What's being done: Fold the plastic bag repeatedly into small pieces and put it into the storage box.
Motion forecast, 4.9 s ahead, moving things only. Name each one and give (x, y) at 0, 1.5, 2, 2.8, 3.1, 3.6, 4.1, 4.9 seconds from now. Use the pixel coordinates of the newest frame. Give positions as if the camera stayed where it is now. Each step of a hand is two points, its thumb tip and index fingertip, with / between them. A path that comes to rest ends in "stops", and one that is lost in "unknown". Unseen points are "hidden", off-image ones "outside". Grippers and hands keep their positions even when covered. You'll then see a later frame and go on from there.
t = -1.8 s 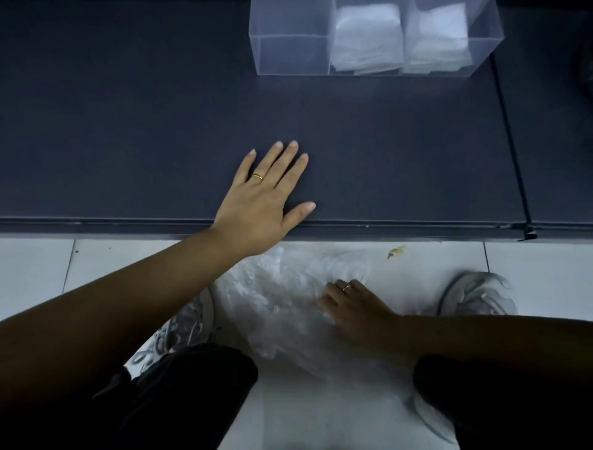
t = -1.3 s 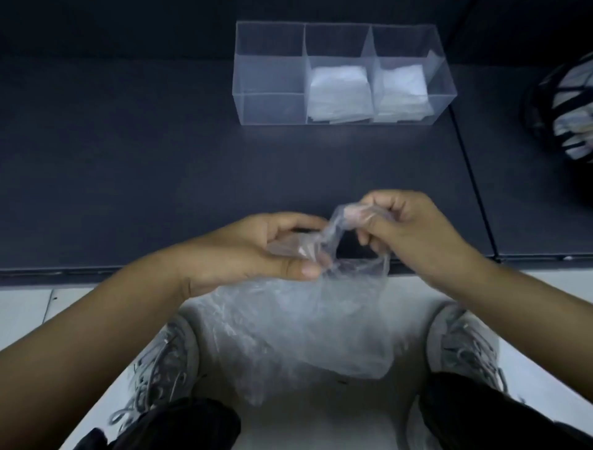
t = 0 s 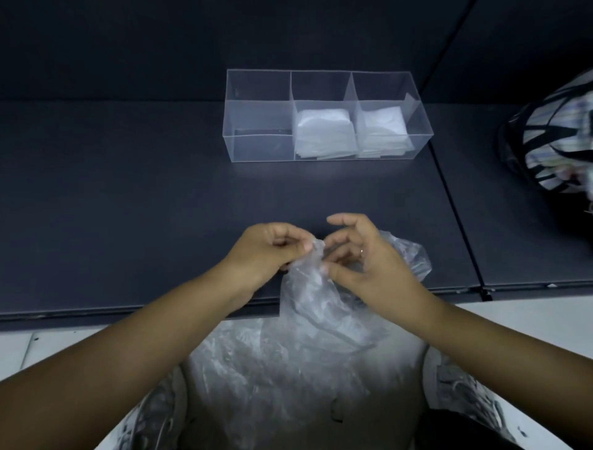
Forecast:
small clear plastic bag: (334, 292) (302, 254) (325, 246) (305, 269) (309, 258) (274, 258) (284, 233) (269, 222)
left hand: (312, 244)/(314, 237) (218, 182)/(222, 192) (214, 196)/(218, 208) (262, 152)/(270, 158) (261, 151)/(264, 164) (213, 184)/(218, 194) (214, 164)/(223, 178) (209, 233)/(213, 239)
right hand: (320, 264)/(326, 222) (415, 138)/(375, 161) (384, 168)/(380, 189) (327, 214)/(319, 204) (345, 214)/(343, 206) (384, 222)/(380, 208) (449, 148)/(445, 155) (390, 222)/(407, 254)

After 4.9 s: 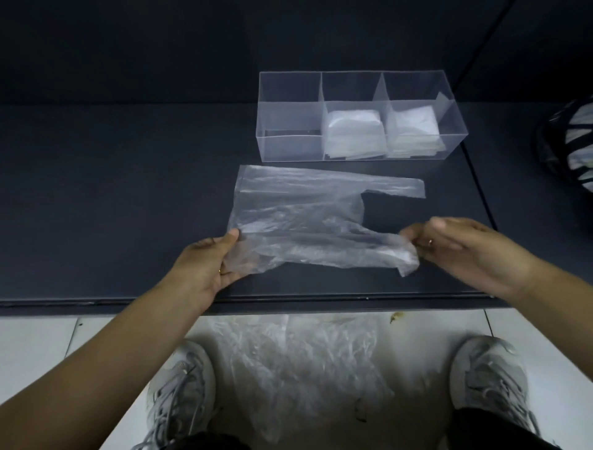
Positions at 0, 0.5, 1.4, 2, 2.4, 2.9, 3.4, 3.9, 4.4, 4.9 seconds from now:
small clear plastic bag: (301, 221) (304, 228) (318, 226) (326, 230) (340, 221) (330, 220) (320, 225) (350, 226) (339, 231) (338, 235)
left hand: (241, 230)/(245, 236) (246, 259)/(250, 261) (257, 251)/(256, 259) (271, 271)/(269, 278) (348, 248)/(336, 229) (448, 269)/(439, 269) (434, 256)/(443, 255) (327, 224)/(314, 202) (318, 258)/(278, 215) (318, 273)/(280, 218)
right hand: (425, 223)/(443, 255) (379, 293)/(376, 293) (392, 257)/(391, 275) (461, 252)/(472, 255) (455, 277)/(450, 249) (449, 259)/(440, 258) (450, 262)/(446, 259) (467, 238)/(466, 239) (492, 258)/(477, 257) (503, 256)/(499, 262)

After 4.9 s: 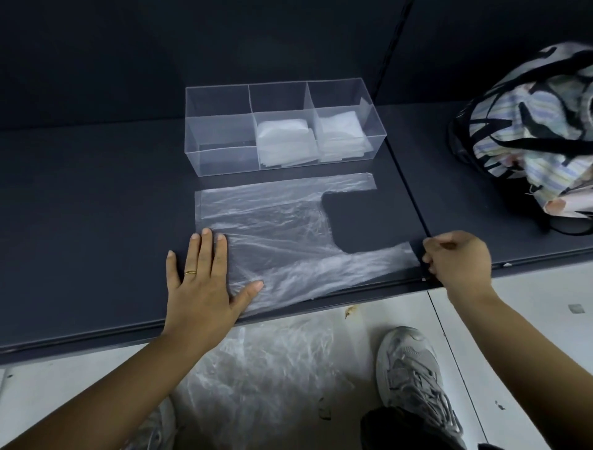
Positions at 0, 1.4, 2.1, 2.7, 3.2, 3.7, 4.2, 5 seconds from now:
small clear plastic bag: (276, 241) (246, 248) (242, 230) (229, 230) (252, 229) (254, 225) (267, 233) (270, 233)
left hand: (259, 281)/(217, 231) (209, 312)/(219, 307) (182, 215)/(176, 225) (237, 248)/(218, 208) (241, 261)/(220, 213) (250, 267)/(244, 241) (250, 267)/(252, 267) (270, 284)/(248, 234)
right hand: (428, 242)/(426, 247) (320, 293)/(324, 295) (342, 191)/(349, 200) (230, 223)/(224, 195) (308, 233)/(310, 210) (310, 239)/(311, 246) (300, 249)/(295, 248) (308, 218)/(313, 220)

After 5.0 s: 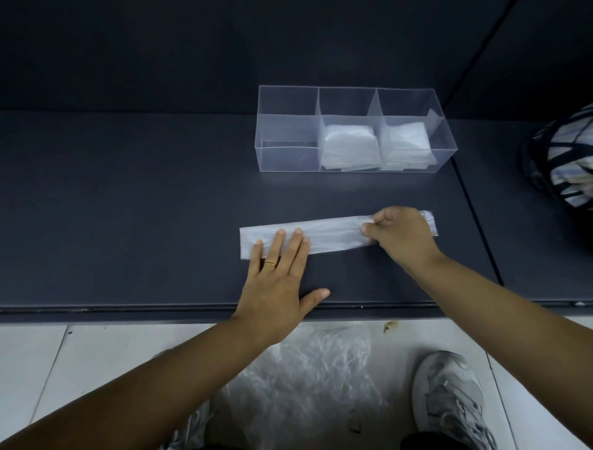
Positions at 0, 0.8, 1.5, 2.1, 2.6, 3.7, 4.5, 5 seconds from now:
small clear plastic bag: (326, 235) (336, 235) (347, 262) (341, 248) (323, 253) (316, 241) (316, 244) (315, 239)
left hand: (326, 285)/(305, 233) (327, 289)/(303, 247) (423, 342)/(415, 262) (333, 223)/(355, 226) (280, 207)/(282, 199) (287, 222)/(297, 232) (319, 261)/(297, 211) (335, 257)/(285, 209)
right hand: (364, 225)/(369, 227) (418, 214)/(418, 204) (444, 314)/(442, 304) (357, 262)/(352, 260) (358, 268)/(360, 260) (325, 240)/(330, 243) (338, 243)/(347, 230) (329, 247)/(333, 239)

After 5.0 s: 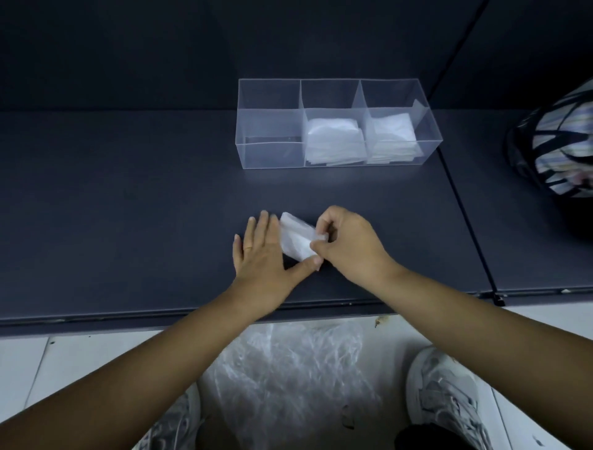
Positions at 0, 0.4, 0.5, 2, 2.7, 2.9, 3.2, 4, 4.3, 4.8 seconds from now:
small clear plastic bag: (299, 238) (334, 208) (352, 183) (393, 131) stops
clear plastic bag with handles: hidden hidden hidden (268, 391) (278, 414) (279, 338) (263, 270) (369, 229) (348, 238) (340, 242)
crumpled clear plastic bag: hidden hidden hidden (297, 384) (339, 406) (363, 373) (359, 366) (374, 360) stops
left hand: (321, 255)/(270, 207) (324, 207)/(326, 194) (319, 180)/(322, 172) (285, 301)/(276, 260) (329, 373)/(331, 331) (302, 298)/(297, 311) (256, 208)/(267, 229) (273, 166)/(285, 191) (296, 209)/(275, 183) (281, 240)/(274, 223)
right hand: (315, 244)/(319, 236) (345, 202)/(344, 177) (366, 177)/(373, 166) (312, 390)/(313, 378) (324, 315)/(339, 340) (353, 264)/(364, 299) (363, 309)/(359, 310) (406, 181)/(409, 220) (411, 201)/(416, 225) (364, 191)/(366, 199)

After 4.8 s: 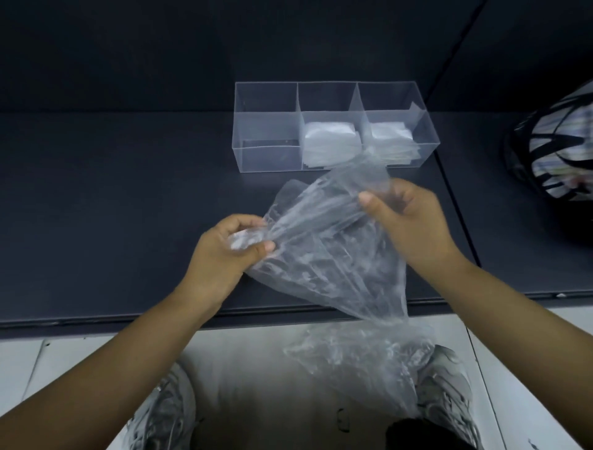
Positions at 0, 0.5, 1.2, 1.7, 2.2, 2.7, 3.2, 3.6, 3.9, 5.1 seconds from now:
clear plastic bag with handles: (334, 246) (317, 272) (272, 265) (288, 256) (291, 258) (297, 256) (298, 262) (305, 252) (297, 261) (282, 232)
left hand: (276, 243)/(269, 226) (323, 170)/(319, 185) (212, 192)/(214, 205) (211, 179)/(222, 197) (231, 298)/(232, 293) (235, 299)/(232, 289) (243, 318)/(224, 297) (264, 255)/(248, 219) (263, 261)/(244, 218) (215, 206)/(214, 215)
right hand: (359, 195)/(360, 203) (334, 215)/(344, 222) (369, 228)/(375, 213) (425, 182)/(414, 189) (388, 297)/(389, 290) (429, 275)/(429, 248) (448, 290)/(452, 274) (260, 267)/(261, 226) (380, 263)/(396, 226) (394, 192)/(404, 213)

